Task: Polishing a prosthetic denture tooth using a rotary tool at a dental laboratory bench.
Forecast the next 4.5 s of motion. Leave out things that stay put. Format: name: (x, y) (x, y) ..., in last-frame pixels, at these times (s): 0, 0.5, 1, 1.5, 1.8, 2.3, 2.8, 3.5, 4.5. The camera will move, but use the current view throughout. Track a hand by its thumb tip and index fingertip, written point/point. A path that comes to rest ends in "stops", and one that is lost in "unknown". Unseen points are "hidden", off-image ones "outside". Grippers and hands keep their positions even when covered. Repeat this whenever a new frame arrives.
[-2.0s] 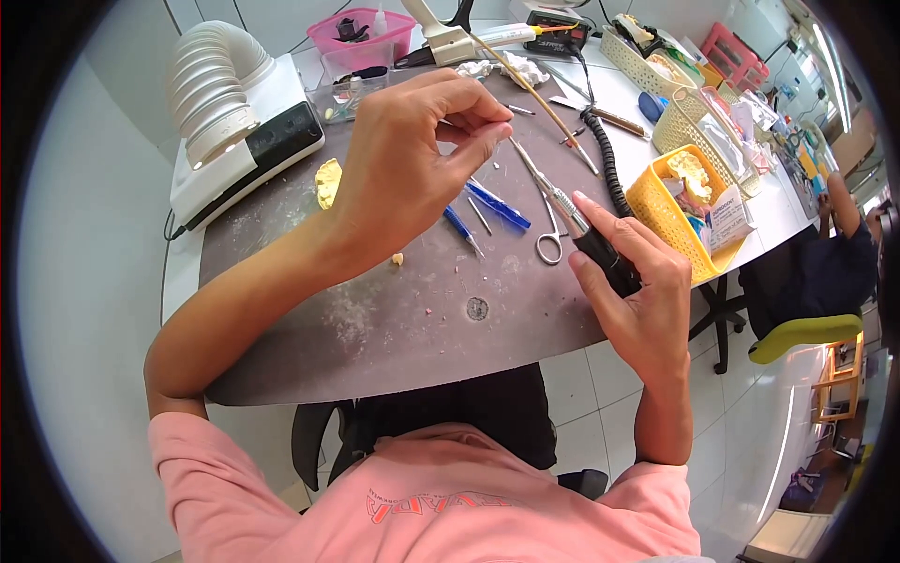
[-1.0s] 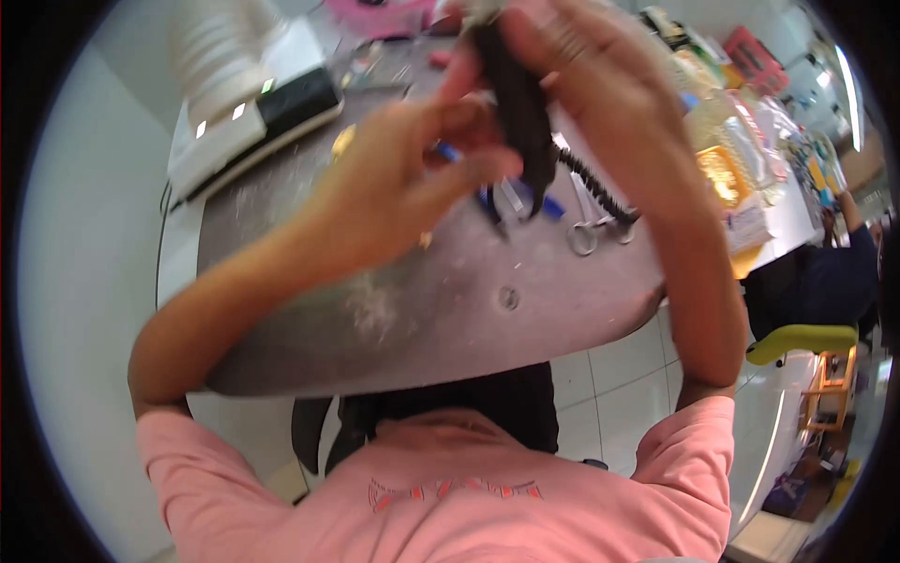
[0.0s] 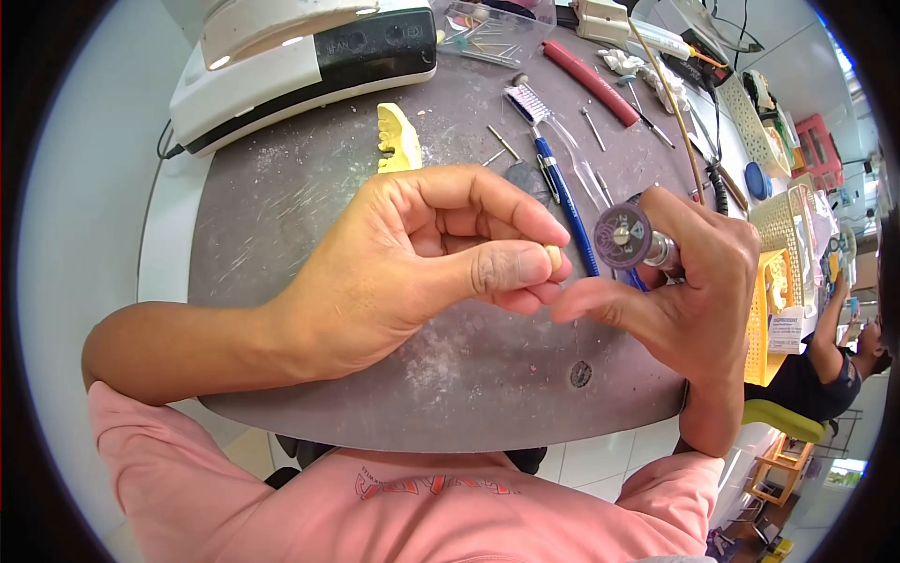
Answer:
black and silver rotary handpiece: (664, 253) (641, 261) (639, 262) (636, 262) (635, 263) (633, 264) hidden hidden (680, 248)
small ivory denture tooth: (553, 258) (553, 251) (557, 259) (557, 261) (556, 257) (554, 252) (557, 252) (557, 252) (557, 240)
purple abrasive disc on mandrel: (622, 236) (592, 260) (587, 260) (582, 260) (579, 260) (577, 264) hidden hidden (647, 225)
left hand: (539, 257)/(553, 233) (535, 249)/(547, 232) (539, 251)/(543, 235) (537, 257)/(539, 241) (543, 253)/(542, 238) (543, 250)/(545, 231) (544, 250)/(546, 231) (541, 249)/(549, 230) (537, 234)/(551, 227)
right hand: (551, 311)/(654, 262) (549, 331)/(648, 267) unknown

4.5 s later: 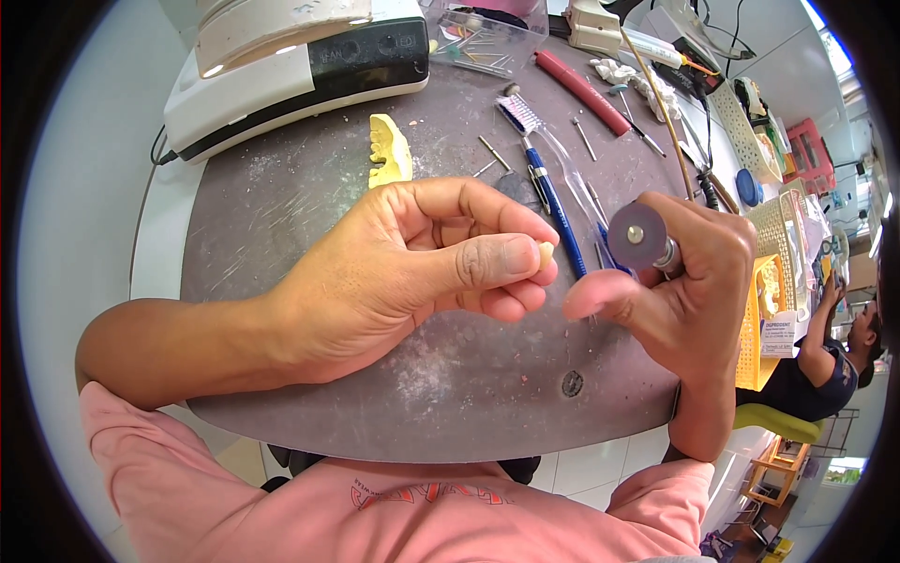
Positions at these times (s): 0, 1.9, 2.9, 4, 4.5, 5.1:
black and silver rotary handpiece: (669, 258) (638, 254) (622, 275) (621, 274) (621, 275) (651, 256)
purple abrasive disc on mandrel: (636, 235) (603, 224) (575, 267) (574, 266) (574, 269) (619, 233)
left hand: (525, 247)/(539, 239) (521, 263)/(531, 235) (518, 274)/(517, 241) (524, 277)/(524, 242) (525, 271)/(522, 239) (526, 258)/(526, 231)
right hand: (546, 316)/(648, 267) (557, 264)/(601, 263) (535, 328)/(607, 281) (534, 324)/(616, 286) (532, 322)/(616, 286) (548, 301)/(624, 271)

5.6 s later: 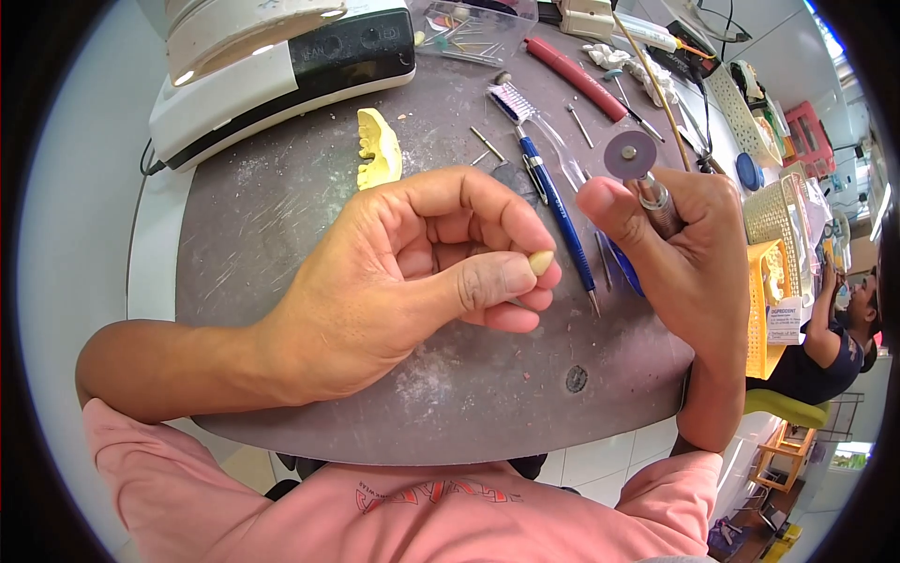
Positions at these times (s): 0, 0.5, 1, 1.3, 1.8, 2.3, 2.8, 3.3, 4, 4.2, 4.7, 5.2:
black and silver rotary handpiece: (658, 205) (652, 228) (651, 239) (647, 248) (646, 255) (629, 251) (622, 256) stops
small ivory denture tooth: (540, 262) (537, 243) (534, 238) (536, 243) (535, 247) (529, 238) (529, 237) (531, 241) stops
purple abrasive disc on mandrel: (629, 155) (621, 188) (618, 204) (613, 220) (609, 233) (583, 235) (571, 241) (569, 243) (566, 246) (568, 246) (569, 250) (577, 247)
left hand: (532, 270)/(536, 243) (518, 244)/(543, 223) (518, 240)/(541, 216) (512, 230)/(546, 226) (518, 228)/(548, 230) (523, 249)/(531, 215) (524, 245)/(523, 215) (523, 248)/(522, 216) (517, 253)/(521, 217) (517, 256)/(518, 216) (523, 255)/(522, 216) (527, 254)/(528, 219)
right hand: (581, 193)/(662, 249) (572, 226)/(634, 253) (572, 245)/(608, 246) (568, 255)/(610, 253) (566, 261)/(612, 257) (535, 314)/(609, 264) (531, 312)/(633, 275) (533, 309)/(611, 273) (532, 313)/(602, 270) (535, 311)/(590, 260) (533, 314)/(602, 271) (537, 315)/(606, 270)

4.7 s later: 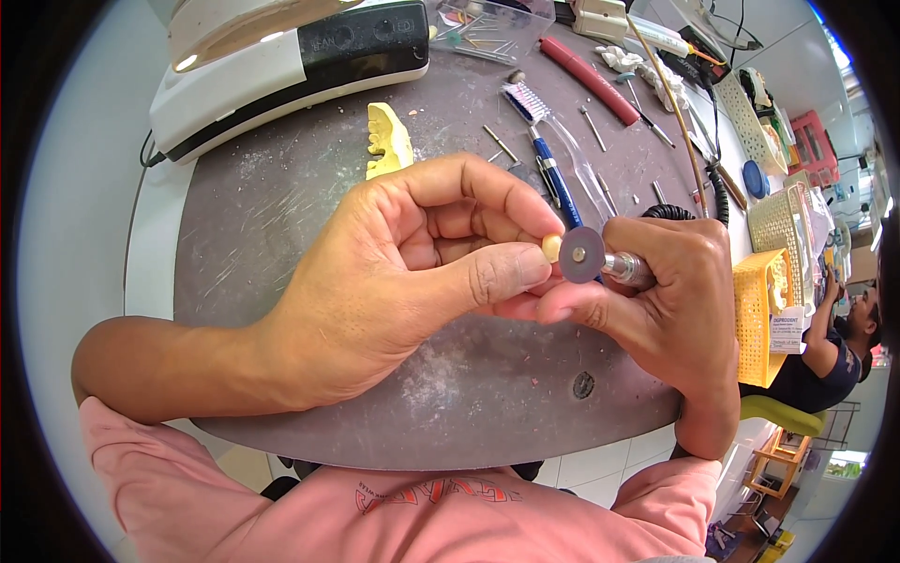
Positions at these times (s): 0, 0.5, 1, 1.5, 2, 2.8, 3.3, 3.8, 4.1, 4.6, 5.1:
black and silver rotary handpiece: (630, 269) (637, 268) (637, 270) (637, 276) (638, 268) (637, 270) (637, 273) (636, 274) (643, 273) (656, 239) (653, 253)
purple abrasive disc on mandrel: (581, 255) (589, 253) (591, 254) (591, 263) (592, 252) (591, 253) (591, 258) (590, 262) (600, 261) (623, 189) (620, 218)
left hand: (540, 262)/(539, 221) (546, 262)/(546, 224) (552, 269)/(554, 228) (552, 264)/(553, 228) (547, 260)/(552, 228) (546, 260)/(548, 227) (550, 261)/(552, 228) (544, 257)/(551, 227) (541, 252)/(549, 227) (543, 257)/(552, 239) (533, 238)/(554, 242)
right hand: (544, 319)/(612, 277) (548, 321)/(617, 277) (546, 323)/(618, 279) (550, 322)/(613, 279) (551, 318)/(610, 272) (547, 320)/(613, 273) (550, 318)/(617, 283) (551, 319)/(614, 282) (555, 319)/(620, 283) (567, 251)/(642, 269) (569, 274)/(616, 270)

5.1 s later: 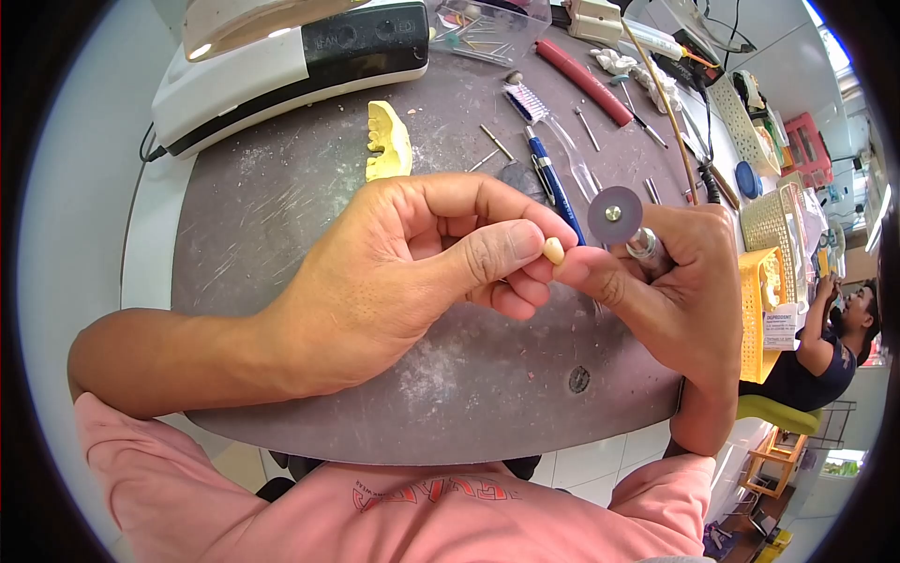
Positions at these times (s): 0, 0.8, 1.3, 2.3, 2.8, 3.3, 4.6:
black and silver rotary handpiece: (647, 248) (645, 251) (644, 248) (642, 250) (630, 260) (629, 260) (694, 198)
small ivory denture tooth: (554, 251) (558, 253) (558, 251) (551, 240) (551, 241) hidden (546, 272)
purple abrasive disc on mandrel: (615, 214) (611, 221) (610, 217) (606, 221) (583, 243) (583, 244) (687, 53)
left hand: (531, 230)/(551, 235) (538, 235)/(557, 236) (537, 238)/(557, 229) (542, 247)/(554, 220) (537, 250)/(544, 216) unknown
right hand: (565, 267)/(611, 265) (568, 270)/(604, 256) (573, 264)/(603, 253) (549, 298)/(610, 264) (547, 304)/(594, 263) (548, 304)/(591, 258) (682, 163)/(671, 140)

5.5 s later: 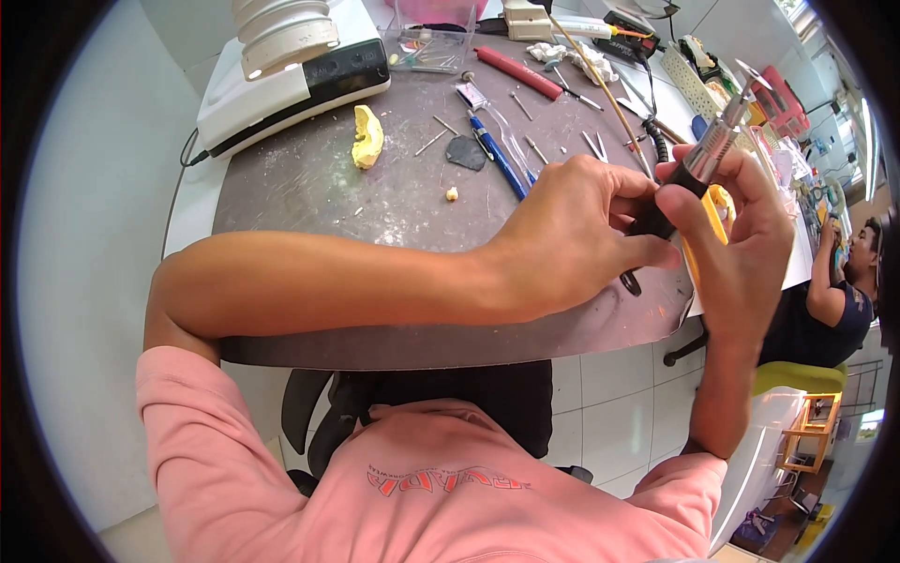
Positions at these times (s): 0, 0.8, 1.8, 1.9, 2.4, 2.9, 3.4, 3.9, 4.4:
black and silver rotary handpiece: (689, 176) (674, 233) (582, 293) (585, 298) (578, 304) (608, 277) (648, 395) (671, 219) (648, 133)
purple abrasive disc on mandrel: (754, 75) (513, 99) stops
thin metal bur: (430, 142) (430, 142) (481, 213) (488, 222) (485, 252) (556, 427) (602, 561) (522, 189) (520, 87)
left hand: (675, 262)/(676, 223) (497, 102)/(488, 82) (464, 194)/(477, 191) (471, 207)/(483, 203) (481, 256)/(496, 231) (640, 325)/(651, 292) (611, 355)/(668, 313) (452, 212)/(461, 190) (455, 221)/(460, 199)
right hand: (679, 191)/(672, 154) (660, 232)/(675, 208) (568, 303)/(566, 238) (572, 310)/(569, 243) (577, 319)/(568, 253) (598, 333)/(575, 229) (672, 484)/(539, 487) (636, 209)/(574, 176) (595, 132)/(569, 114)

